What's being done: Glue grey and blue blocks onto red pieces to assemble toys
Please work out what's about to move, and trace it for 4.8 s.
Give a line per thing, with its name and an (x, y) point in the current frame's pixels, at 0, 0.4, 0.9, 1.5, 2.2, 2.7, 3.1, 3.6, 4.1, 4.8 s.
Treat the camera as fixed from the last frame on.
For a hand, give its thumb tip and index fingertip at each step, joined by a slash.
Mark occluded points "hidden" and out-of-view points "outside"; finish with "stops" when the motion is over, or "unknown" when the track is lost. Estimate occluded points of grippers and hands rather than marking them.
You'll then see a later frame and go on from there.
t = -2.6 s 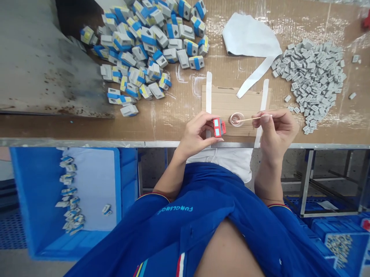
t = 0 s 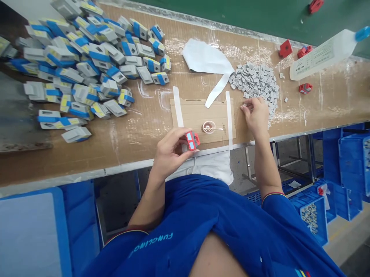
red toy piece with blue windows: (192, 140) (194, 143) (196, 144) (197, 145) (197, 145) (195, 148) (198, 151) (198, 152) (196, 148) (193, 149)
small flat grey block: hidden (243, 113) (210, 148) (203, 144) (204, 144) (201, 146) (203, 152) (203, 152) hidden hidden
left hand: (201, 155)/(193, 132) (201, 156)/(197, 133) (202, 155)/(199, 135) (201, 153)/(200, 136) (201, 153)/(201, 136) (199, 154)/(200, 137) (199, 160)/(204, 142) (198, 156)/(205, 143) (196, 161)/(199, 140) (196, 160)/(199, 145)
right hand: (242, 107)/(243, 105) (244, 107)/(248, 109) (208, 149)/(208, 143) (200, 144)/(206, 143) (201, 143)/(204, 144) (198, 145)/(202, 146) (199, 156)/(206, 155) (199, 154)/(207, 154) (196, 153)/(202, 157) (195, 154)/(203, 159)

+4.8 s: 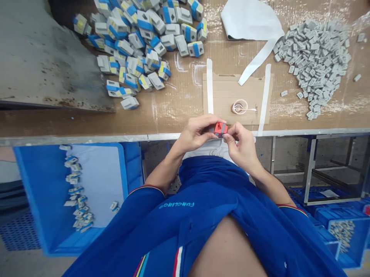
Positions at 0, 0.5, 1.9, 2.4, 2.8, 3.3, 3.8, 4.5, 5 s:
red toy piece with blue windows: (220, 129) (221, 127) (222, 124) (221, 126) (221, 126) (219, 130) (218, 129) (221, 124) (230, 126)
left hand: (222, 139)/(226, 125) (222, 139)/(225, 122) (222, 135)/(227, 120) (223, 137)/(224, 125) (221, 137)/(226, 123) (219, 139)/(225, 126) (219, 138)/(225, 123) (222, 132)/(219, 118) (233, 139)/(236, 118)
right hand: (221, 133)/(228, 140) (223, 133)/(227, 139) (225, 132)/(228, 136) (223, 133)/(229, 139) (223, 134)/(225, 138) (223, 138)/(227, 145) (222, 136)/(227, 146) (218, 137)/(225, 126) (233, 137)/(236, 125)

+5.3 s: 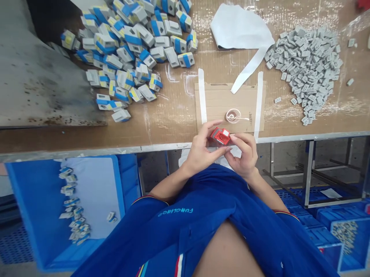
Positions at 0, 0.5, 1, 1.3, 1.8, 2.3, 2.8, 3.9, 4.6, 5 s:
thin wooden glue stick: (241, 119) (241, 119) (238, 118) (238, 112) (237, 111) (244, 112) (247, 117) (231, 127) (231, 135) (229, 137)
left hand: (233, 152)/(223, 124) (228, 146)/(222, 125) (223, 146)/(226, 122) (222, 147)/(224, 118) (222, 152)/(220, 128) (223, 149)/(222, 129) stops
right hand: (226, 146)/(230, 136) (247, 128)/(255, 115) (241, 118)/(239, 119) (242, 112)/(241, 113) (238, 107)/(240, 115) (254, 104)/(254, 110) (262, 108)/(260, 116) (233, 129)/(239, 127) (232, 135)/(236, 142) (231, 139)/(237, 144)

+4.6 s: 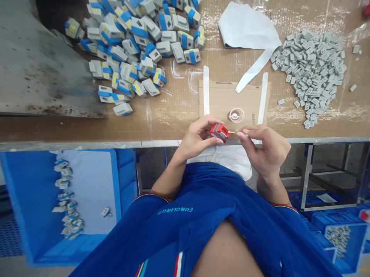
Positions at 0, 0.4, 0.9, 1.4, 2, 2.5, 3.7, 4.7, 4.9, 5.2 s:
red toy piece with blue windows: (220, 132) (220, 132) (219, 132) (219, 133) (219, 133) (219, 132) (209, 135) stops
thin wooden glue stick: (234, 133) (232, 136) (232, 133) (232, 131) (232, 134) (247, 118) (242, 116) (240, 115) (239, 115) (241, 113)
left hand: (225, 145)/(225, 126) (226, 145)/(225, 126) (225, 147)/(224, 127) (225, 146)/(225, 127) (224, 145)/(225, 126) (222, 145)/(225, 126) (214, 147)/(214, 129) stops
right hand: (235, 134)/(240, 140) (234, 137)/(240, 142) (231, 136)/(237, 138) (233, 133)/(239, 136) (232, 135)/(237, 137) (255, 120)/(258, 121) (249, 113)/(248, 121) (245, 114)/(240, 111) (247, 114)/(240, 108) (252, 113)/(244, 104)

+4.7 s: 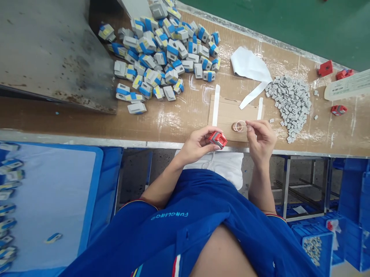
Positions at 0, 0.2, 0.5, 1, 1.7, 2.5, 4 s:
red toy piece with blue windows: (218, 140) (218, 139) (217, 139) (218, 139) (216, 140) (169, 142) (207, 132)
grey, blue and yellow block: (169, 93) (169, 93) (169, 93) (169, 93) (169, 93) (177, 99) (219, 134)
left hand: (222, 151)/(222, 134) (222, 150)/(222, 135) (221, 150)/(222, 134) (221, 150)/(222, 134) (220, 151)/(220, 135) (174, 153)/(171, 134) (215, 146)/(211, 128)
right hand: (248, 126)/(243, 123) (249, 126)/(243, 121) (254, 125)/(247, 118) (248, 126)/(251, 115) (286, 132)/(269, 145) (178, 105)/(169, 96) (217, 139)/(220, 133)

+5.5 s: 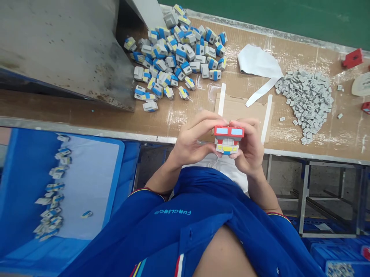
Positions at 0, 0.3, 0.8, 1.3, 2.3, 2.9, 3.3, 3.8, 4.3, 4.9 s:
red toy piece with blue windows: (229, 133) (230, 137) (230, 135) (228, 137) (222, 136) (211, 135) (211, 131) (209, 138) (215, 157) (212, 147)
small flat grey block: (228, 142) (227, 147) (227, 144) (225, 145) (219, 143) (208, 142) (208, 138) (206, 146) (214, 165) (210, 156)
grey, blue and yellow block: (227, 149) (226, 154) (228, 151) (226, 152) (219, 149) (208, 147) (208, 143) (207, 151) (215, 174) (209, 164)
left hand: (229, 158)/(228, 128) (224, 156)/(229, 128) (220, 160)/(229, 126) (215, 157)/(228, 127) (211, 157)/(220, 126) (193, 155)/(211, 125) (193, 152)/(210, 123) (201, 159)/(207, 128) (206, 180)/(214, 145) (206, 171)/(210, 138)
right hand: (229, 156)/(227, 124) (227, 164)/(230, 131) (229, 160)/(232, 129) (226, 160)/(230, 130) (219, 159)/(226, 132) (207, 156)/(214, 131) (208, 153)/(214, 124) (207, 163)/(218, 129) (216, 186)/(219, 157) (215, 171)/(215, 139)

